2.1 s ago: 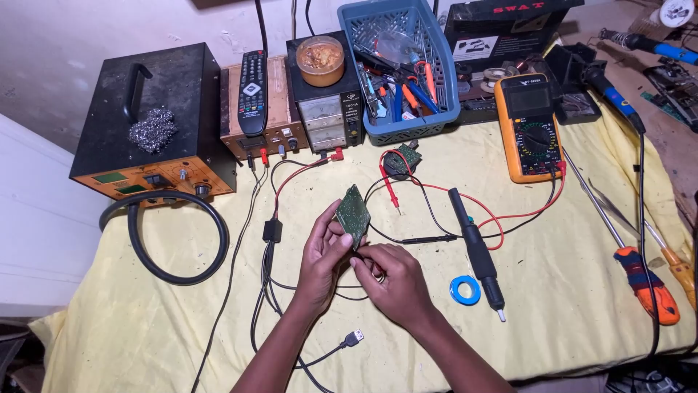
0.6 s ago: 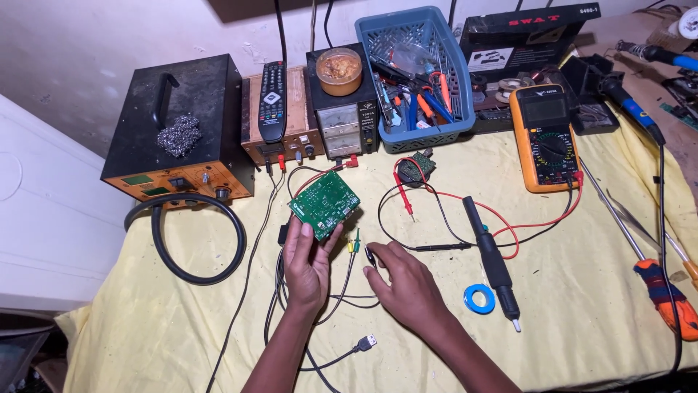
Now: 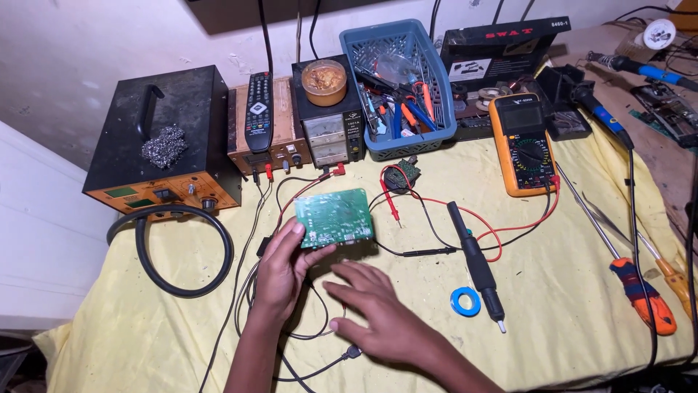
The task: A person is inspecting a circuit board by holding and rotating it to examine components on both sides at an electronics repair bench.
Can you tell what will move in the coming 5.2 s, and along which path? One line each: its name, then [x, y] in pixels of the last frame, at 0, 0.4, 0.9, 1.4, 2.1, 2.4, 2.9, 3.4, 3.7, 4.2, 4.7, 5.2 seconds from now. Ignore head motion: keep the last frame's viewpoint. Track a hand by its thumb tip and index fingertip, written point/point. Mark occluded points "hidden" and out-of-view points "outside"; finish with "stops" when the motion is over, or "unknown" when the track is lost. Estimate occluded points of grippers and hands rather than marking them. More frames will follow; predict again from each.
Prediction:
green circuit board: [334, 217] [376, 267] [381, 260] [392, 244] [376, 254] [374, 255] [375, 252] [375, 253] [378, 251] [379, 260] [383, 268] [383, 269]
black desoldering pump: [477, 265] [479, 256] [501, 232] stops
left hand: [302, 226]/[314, 218] [355, 246]/[365, 253] [353, 244]/[365, 242] [358, 252]/[361, 238] [377, 253]/[362, 229] [372, 250]/[361, 226] [357, 242]/[361, 226] [354, 244]/[358, 226] [357, 245]/[362, 226] [390, 266]/[370, 240] [393, 271]/[383, 266] [395, 269]/[383, 265]
right hand: [330, 325]/[322, 287] [463, 249]/[462, 234] [490, 228]/[492, 202] [433, 255]/[433, 213] [402, 260]/[384, 245] [402, 260]/[385, 246] [402, 256]/[384, 243] [401, 257]/[384, 242] [407, 256]/[407, 214] [404, 256]/[391, 228] stops

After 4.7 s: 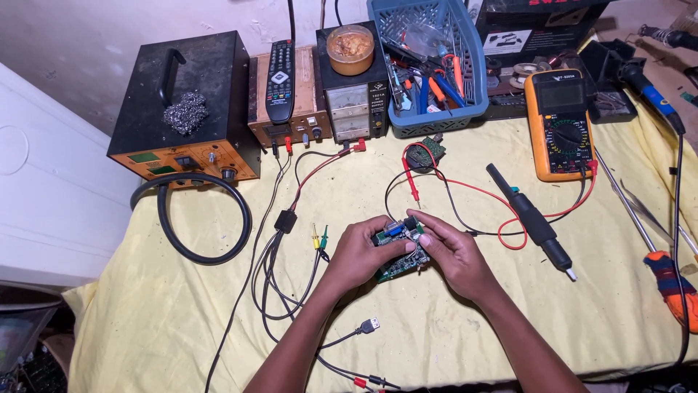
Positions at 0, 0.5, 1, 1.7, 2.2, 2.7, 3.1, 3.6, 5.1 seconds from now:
left hand: [411, 251]/[401, 246] [413, 249]/[401, 245] [413, 239]/[403, 234] [415, 235]/[409, 235] [414, 236]/[408, 237] [412, 235]/[405, 237] [411, 235]/[406, 238] [408, 236]/[405, 239] [402, 241]/[401, 245]
right hand: [423, 240]/[409, 213] [425, 238]/[410, 212] [429, 231]/[412, 210] [427, 231]/[412, 214] [427, 231]/[412, 216] [427, 231]/[412, 214] [426, 232]/[411, 214] [417, 236]/[405, 223] [409, 240]/[408, 245]

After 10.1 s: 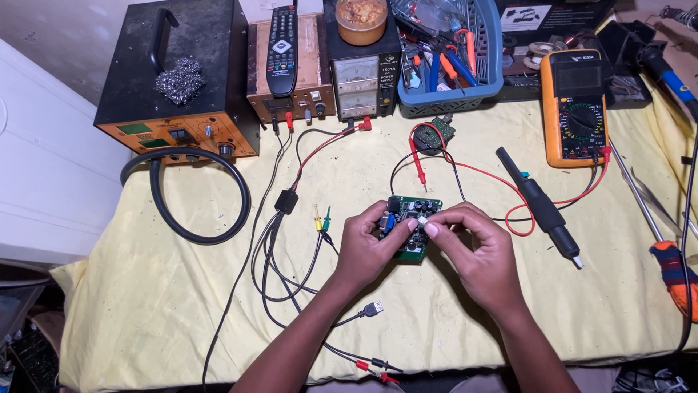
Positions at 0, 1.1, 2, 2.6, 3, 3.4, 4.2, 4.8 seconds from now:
green circuit board: [410, 228] [387, 213] [389, 210] [322, 187] [309, 184] [305, 184] [330, 170] [359, 172]
black alligator clip lead: hidden hidden hidden hidden [329, 236] [329, 236] [398, 197] [405, 204]
small white connector with thin wires: [422, 221] [466, 187] [471, 192] stops
left hand: [412, 225]/[410, 216] [381, 202]/[386, 199] [394, 206]/[391, 194] [312, 169]/[313, 172] [284, 170]/[291, 170] [276, 175]/[285, 170] [311, 177]/[311, 171] [350, 183]/[345, 174]
right hand: [426, 226]/[425, 220] [468, 188]/[469, 187] [414, 211]/[402, 201] [397, 226]/[386, 218] [374, 257]/[371, 256] [348, 247]/[349, 242] [396, 210]/[392, 187] [403, 213]/[399, 199]

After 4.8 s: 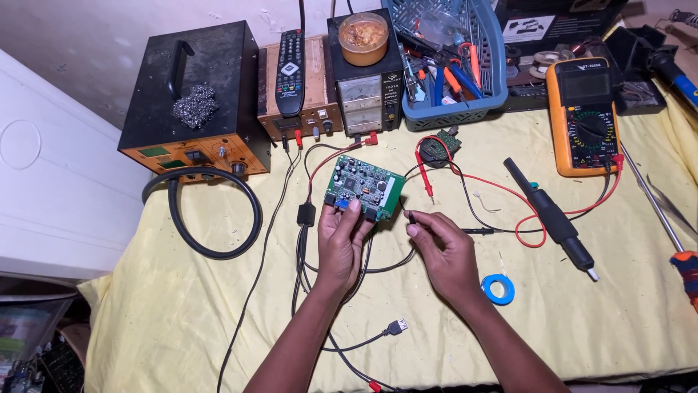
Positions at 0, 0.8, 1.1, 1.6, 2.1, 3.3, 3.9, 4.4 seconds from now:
green circuit board: [365, 188] [368, 196] [368, 197] [373, 200] [370, 202] [377, 208] [371, 203] [371, 205]
black alligator clip lead: [411, 218] [403, 228] [404, 227] [409, 224] [410, 222] [409, 221] [403, 229] [404, 233]
left hand: [357, 198]/[352, 190] [377, 204]/[356, 197] [377, 207]/[354, 200] [385, 213]/[362, 204] [388, 213]/[364, 203] [397, 219]/[371, 209] [374, 206]/[344, 178] [349, 205]/[377, 189]
right hand: [410, 227]/[406, 213] [404, 235]/[401, 238] [404, 235]/[403, 236] [411, 229]/[407, 235] [410, 225]/[410, 233] [406, 227]/[409, 226] [403, 232]/[403, 225] [402, 234]/[399, 229]

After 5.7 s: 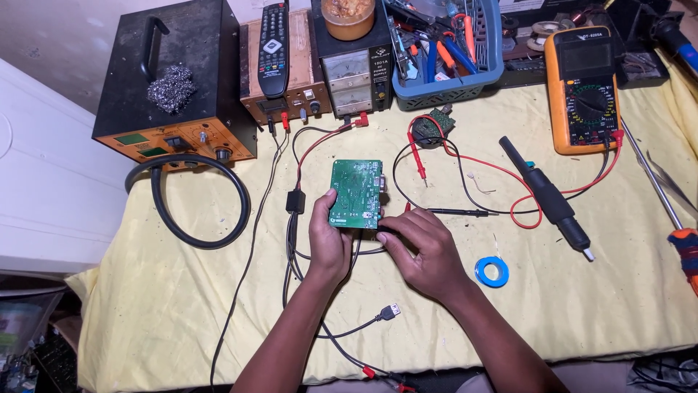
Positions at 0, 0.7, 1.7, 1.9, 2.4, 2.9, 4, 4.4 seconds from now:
green circuit board: [357, 193] [345, 189] [355, 190] [353, 189] [363, 188] [365, 189] [353, 176] [353, 177]
black alligator clip lead: [381, 227] [381, 227] [385, 225] [385, 228] [360, 253] [362, 251] [390, 212] [391, 212]
left hand: [336, 188]/[356, 184] [331, 187]/[352, 180] [349, 200]/[354, 212] [349, 198]/[355, 213] [372, 209]/[374, 214] [354, 195]/[374, 202] [343, 187]/[359, 200] [343, 190]/[359, 201]
right hand: [380, 233]/[375, 225] [386, 229]/[379, 223] [387, 225]/[381, 217] [384, 233]/[381, 221] [359, 259]/[355, 246] [359, 258]/[356, 245] [392, 222]/[386, 219] [393, 220]/[389, 216]

